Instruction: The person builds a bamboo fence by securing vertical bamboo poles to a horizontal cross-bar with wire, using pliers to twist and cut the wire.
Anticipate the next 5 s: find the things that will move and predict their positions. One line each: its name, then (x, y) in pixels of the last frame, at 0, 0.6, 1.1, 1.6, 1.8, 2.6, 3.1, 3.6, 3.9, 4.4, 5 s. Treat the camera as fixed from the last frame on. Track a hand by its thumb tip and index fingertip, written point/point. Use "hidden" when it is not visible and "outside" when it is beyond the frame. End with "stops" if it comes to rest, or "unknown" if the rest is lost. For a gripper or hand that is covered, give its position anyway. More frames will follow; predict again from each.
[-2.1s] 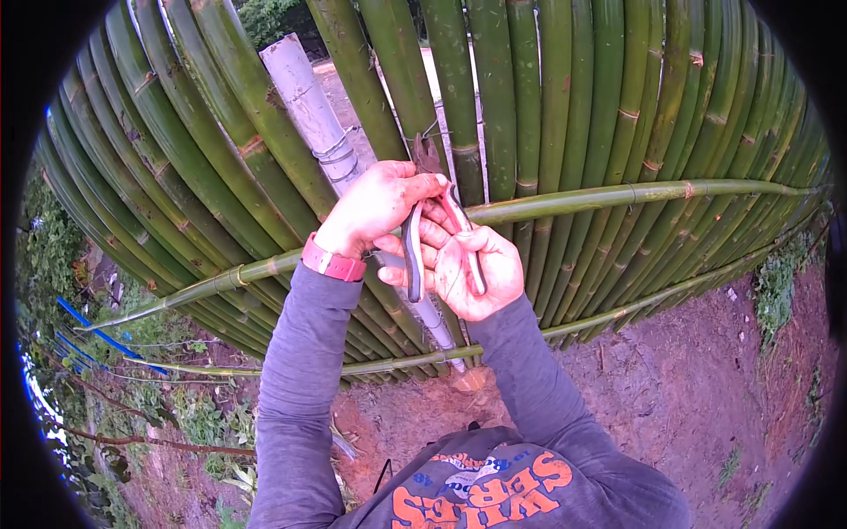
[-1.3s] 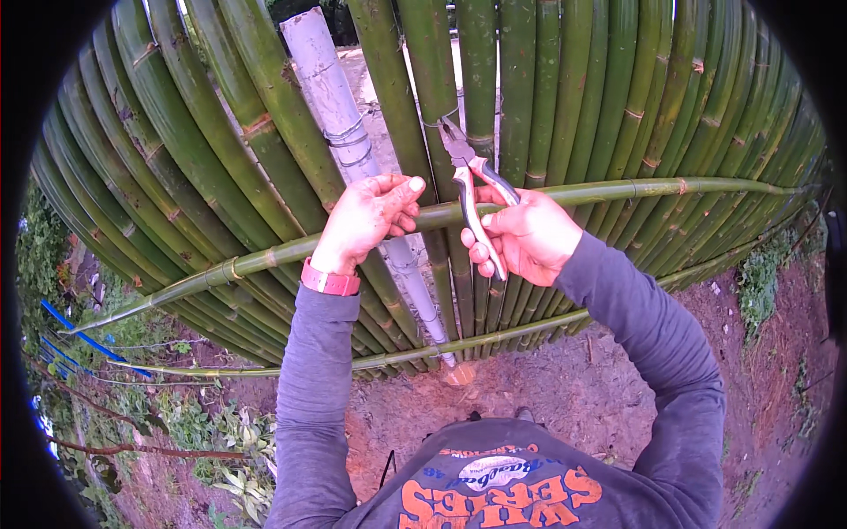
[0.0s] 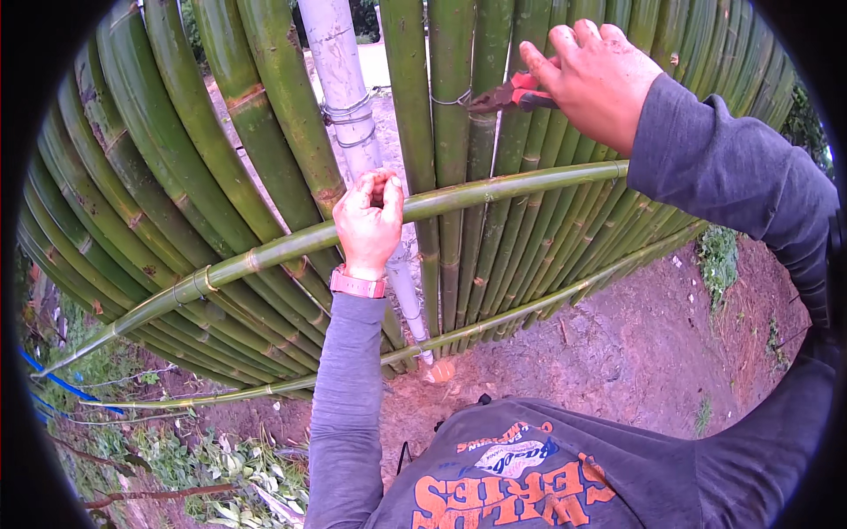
red and black pliers: (519, 93) (518, 306) (531, 339) (545, 355) (542, 337) (551, 344) (550, 347) (552, 347) (547, 346) (550, 350) (512, 355)
left hand: (392, 178)/(392, 173) (463, 85)/(435, 67) (527, 86)/(530, 55) (552, 87)/(568, 55) (553, 78)/(570, 50) (564, 48)/(583, 40) (567, 61)/(582, 52) (529, 192)/(530, 166) (529, 194)/(534, 165) (508, 341)/(499, 322) (418, 478)/(416, 484)
right hand: (573, 79)/(543, 43) (541, 334)/(534, 327) (537, 360)/(535, 355) (546, 368)/(544, 361) (544, 360)/(541, 353) (549, 362)/(546, 354) (551, 365)/(548, 357) (549, 363)/(547, 355) (547, 363)/(543, 353) (548, 361)/(543, 357) (512, 358)/(502, 355)

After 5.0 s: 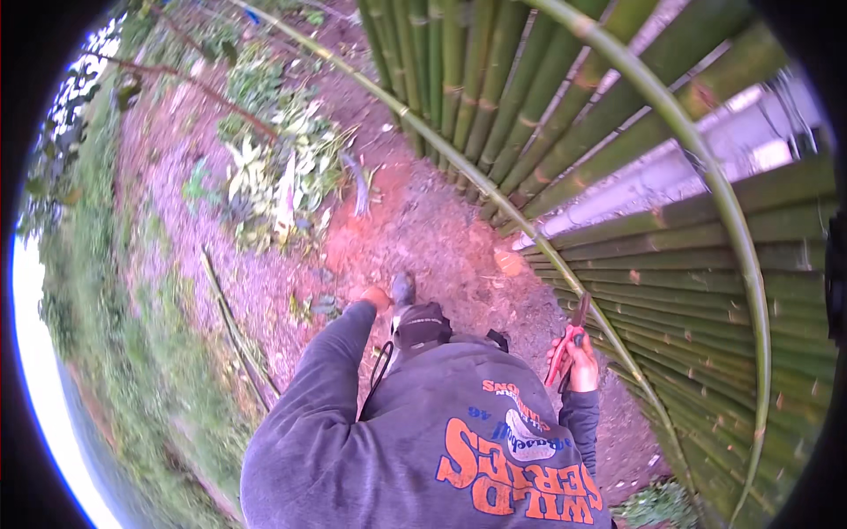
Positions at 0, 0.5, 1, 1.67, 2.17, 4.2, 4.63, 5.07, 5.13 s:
red and black pliers: (572, 337) (501, 362) hidden hidden (474, 382) (642, 409) (640, 395) (611, 417) (606, 417)
short piece of tie wire: hidden hidden hidden hidden hidden (664, 367) (671, 321) (673, 323) (662, 331)
left hand: (392, 298)/(384, 299) (375, 277)/(372, 279) (331, 212)/(318, 207) (361, 227)/(358, 230) (340, 224)/(342, 228) (653, 384)/(656, 372) (648, 351)/(647, 352) (657, 337)/(658, 338) (668, 335)/(670, 332)
right hand: (570, 339)/(567, 326) (493, 375)/(505, 373) (476, 397)/(492, 400) (476, 395)/(489, 394) (458, 383)/(463, 384) (637, 404)/(640, 399) (633, 392)/(639, 384) (605, 409)/(607, 404) (601, 408)/(603, 403)

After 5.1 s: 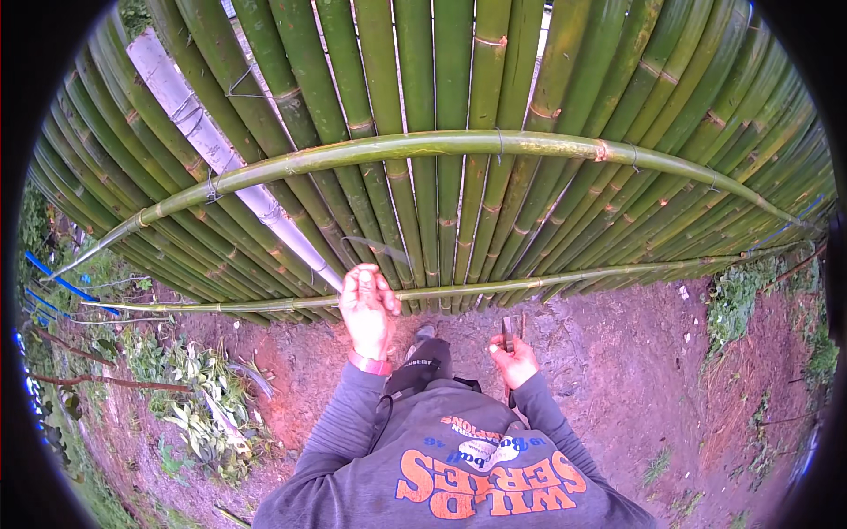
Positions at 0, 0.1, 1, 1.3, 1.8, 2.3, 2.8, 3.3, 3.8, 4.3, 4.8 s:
red and black pliers: (508, 344) (507, 348) (501, 364) (491, 366) (512, 358) (500, 361) (493, 361) stops
short piece of tie wire: (364, 245) (336, 265) (375, 97) (401, 146) (412, 153) (427, 148) (443, 142) hidden hidden hidden hidden
left hand: (362, 268)/(372, 266) (345, 260)/(354, 255) (369, 121)/(357, 99) (391, 125)/(397, 117) (406, 132)/(413, 117) (425, 134)/(429, 123) (434, 134)/(443, 129) (411, 120)/(424, 116) (388, 116)/(424, 112) (402, 103)/(414, 92) (389, 121)/(415, 114)
right hand: (489, 346)/(491, 340) (488, 349)/(490, 343) (494, 381)/(500, 345) (492, 389)/(493, 351) (506, 379)/(506, 350) (492, 378)/(495, 352) (484, 378)/(489, 352) (487, 382)/(492, 356) (480, 379)/(485, 358) stops

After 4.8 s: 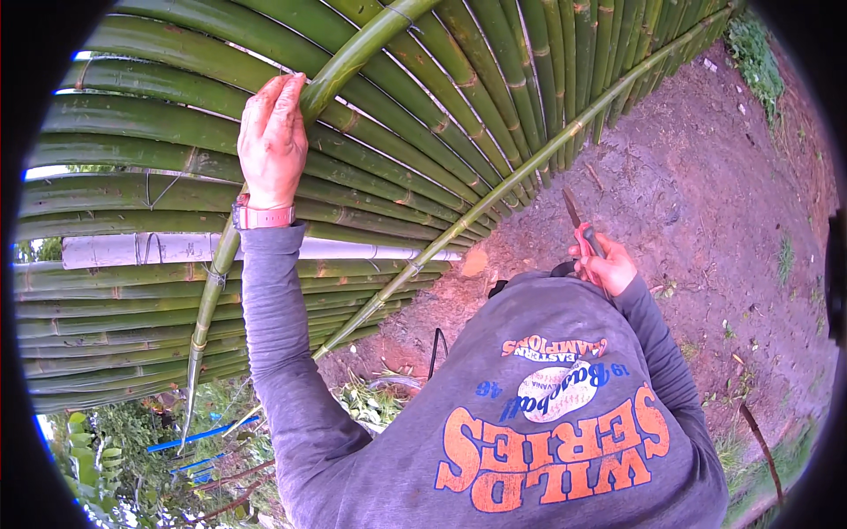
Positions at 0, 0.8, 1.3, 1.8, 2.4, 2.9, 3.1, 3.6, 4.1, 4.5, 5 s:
red and black pliers: (582, 233) (587, 232) (586, 237) (592, 235) (592, 235) (592, 233) (563, 217) (447, 171) (436, 173) (415, 159) (406, 153)
left hand: (292, 93)/(303, 67) (301, 86)/(310, 59) (297, 74)/(306, 52) (308, 85)/(319, 63) (299, 80)/(310, 58) (304, 71)/(311, 54) (309, 67)/(308, 55) (308, 62)/(305, 56) (318, 76)/(312, 78) (330, 103)/(328, 87) (323, 110)/(331, 118)
right hand: (583, 255)/(577, 233) (588, 258)/(578, 232) (590, 262)/(578, 236) (597, 260)/(585, 232) (594, 257)/(584, 232) (595, 256)/(583, 230) (569, 241)/(550, 210) (457, 194)/(435, 164) (454, 197)/(423, 168) (439, 191)/(403, 160) (437, 183)/(396, 157)

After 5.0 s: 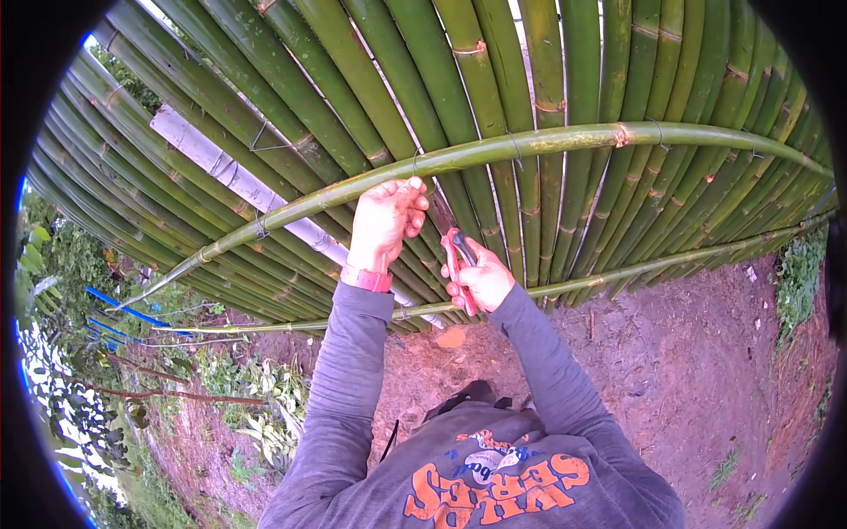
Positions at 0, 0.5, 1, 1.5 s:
left hand: (417, 176)/(419, 183) (427, 165)/(429, 175) (435, 182)/(436, 193) (429, 185)/(426, 199)

